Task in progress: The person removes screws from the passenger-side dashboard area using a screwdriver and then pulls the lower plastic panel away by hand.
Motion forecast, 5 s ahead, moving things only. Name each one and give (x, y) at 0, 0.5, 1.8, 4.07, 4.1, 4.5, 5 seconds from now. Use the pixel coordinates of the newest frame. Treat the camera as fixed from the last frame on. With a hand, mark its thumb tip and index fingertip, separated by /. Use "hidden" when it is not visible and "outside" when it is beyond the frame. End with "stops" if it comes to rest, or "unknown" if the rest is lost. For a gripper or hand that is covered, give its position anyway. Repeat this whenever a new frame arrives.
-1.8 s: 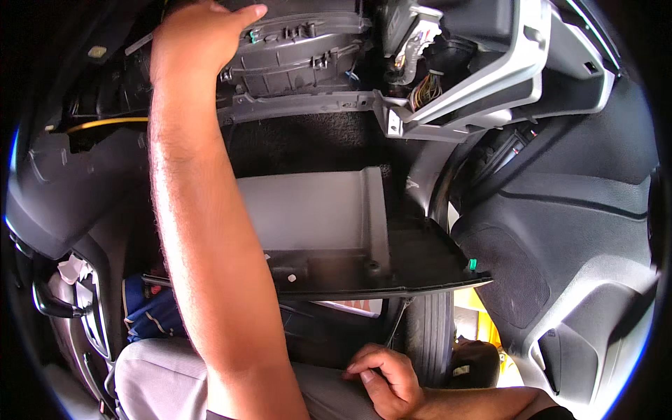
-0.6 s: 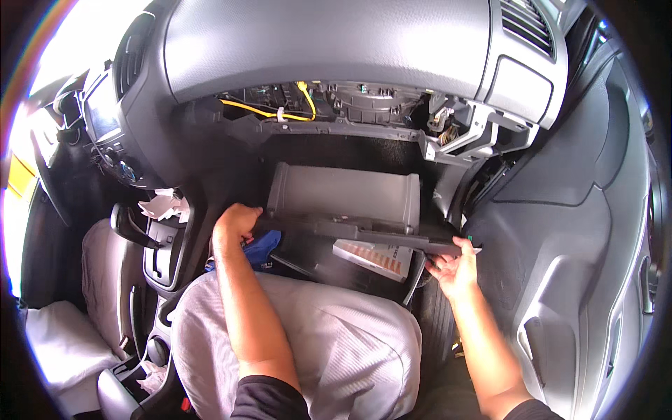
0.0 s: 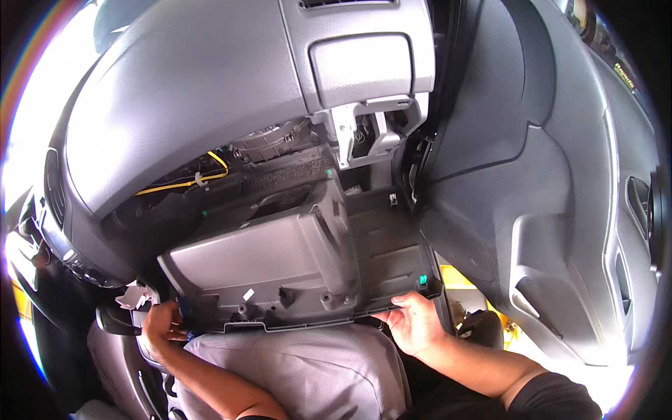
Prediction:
gray plastic glove box housing panel: (299, 257) (289, 245) (303, 201) (267, 159) (266, 157) (273, 153) (258, 154)
left hand: (177, 305)/(178, 310) (185, 295)/(184, 302) (121, 277)/(140, 277) (164, 193)/(172, 195) (164, 192)/(172, 196) (163, 201)/(167, 166) (169, 183)/(174, 157)
right hand: (395, 296)/(389, 284) (402, 282)/(390, 269) (407, 197)/(395, 204) (438, 117)/(452, 93) (430, 124)/(448, 98) (363, 174)/(448, 101) (353, 133)/(441, 84)

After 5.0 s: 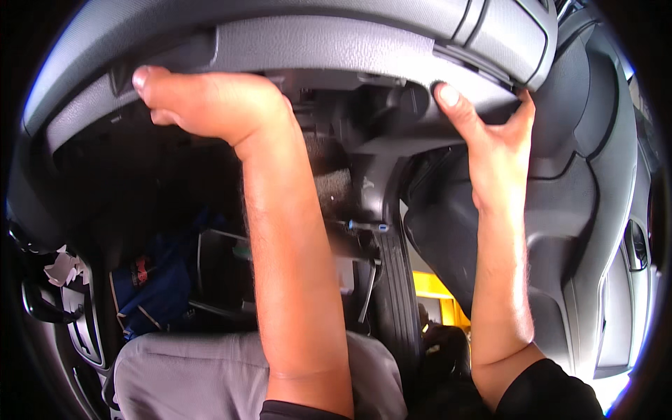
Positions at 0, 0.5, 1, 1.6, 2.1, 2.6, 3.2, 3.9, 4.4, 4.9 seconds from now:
gray plastic glove box housing panel: (304, 68) (319, 52) (371, 13) (265, 123) hidden hidden (237, 111) (286, 90) (248, 117) (250, 112)
left hand: (137, 85)/(153, 63) (126, 106)/(149, 75) (122, 95)/(140, 59) (64, 159)/(72, 141) unknown
right hand: (432, 93)/(509, 85) (511, 113)/(528, 100) (560, 130)/(556, 94) (391, 220)/(384, 211) (347, 206)/(344, 200) (344, 206)/(344, 204) (383, 153)/(395, 157) (332, 224)/(326, 226) (288, 193)/(287, 189) (288, 202)/(280, 197)

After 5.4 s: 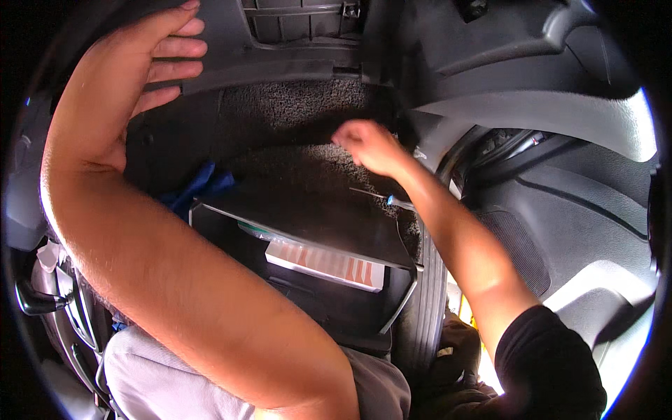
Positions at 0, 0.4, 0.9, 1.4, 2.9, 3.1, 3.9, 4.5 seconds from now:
gray plastic glove box housing panel: (262, 47) (296, 46) (106, 21) stops
blue and black screwdriver: (392, 201) (408, 185) (372, 192) (357, 174) (359, 317) (168, 294) (142, 292) (256, 215)
small metal screw: hidden hidden hidden hidden (23, 170) hidden (25, 179) (73, 126)
left hand: (186, 12)/(186, 30) outside/(207, 18) (228, 4)/(231, 28) (127, 100)/(196, 57) unknown
right hand: (344, 146)/(342, 146) (401, 192)/(410, 180) (377, 201)/(384, 196) (272, 170)/(336, 178) (365, 339)/(376, 233) (234, 339)/(233, 243) (201, 322)/(155, 191) (276, 251)/(300, 156)

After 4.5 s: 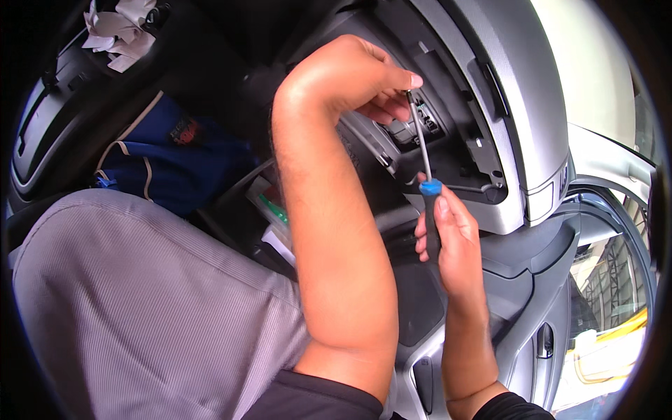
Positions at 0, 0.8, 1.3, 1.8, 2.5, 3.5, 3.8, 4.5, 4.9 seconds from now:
blue and black screwdriver: (430, 189) (451, 197) (447, 184) (450, 175) (438, 168) (433, 170) (409, 152) (413, 148) (434, 149)
small metal screw: (410, 92) (472, 95) (467, 96) hidden hidden hidden hidden hidden hidden
left hand: (424, 83)/(406, 90) (469, 90)/(466, 100) (465, 91)/(467, 101) (473, 103)/(473, 117) (473, 98)/(471, 113) (466, 98)/(445, 122) (487, 28)/(414, 37) (407, 188)/(388, 177) (425, 189)/(414, 176)
right hand: (437, 199)/(423, 183) (470, 200)/(426, 189) (468, 174)/(426, 156) (468, 164)/(444, 150) (474, 142)/(431, 123) (454, 144)/(428, 143) (414, 142)/(396, 155) (428, 139)/(391, 140) (452, 136)/(415, 129)

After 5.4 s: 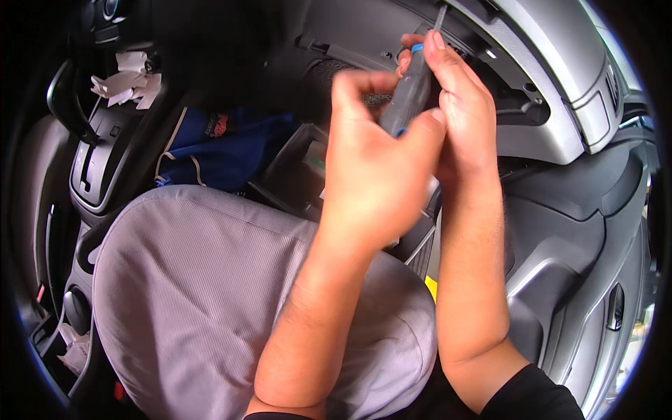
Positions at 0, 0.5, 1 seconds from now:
left hand: (432, 113)/(411, 94) (423, 109)/(410, 104) (415, 114)/(396, 96)
right hand: (438, 36)/(408, 46) (434, 38)/(402, 46) (414, 45)/(395, 58)

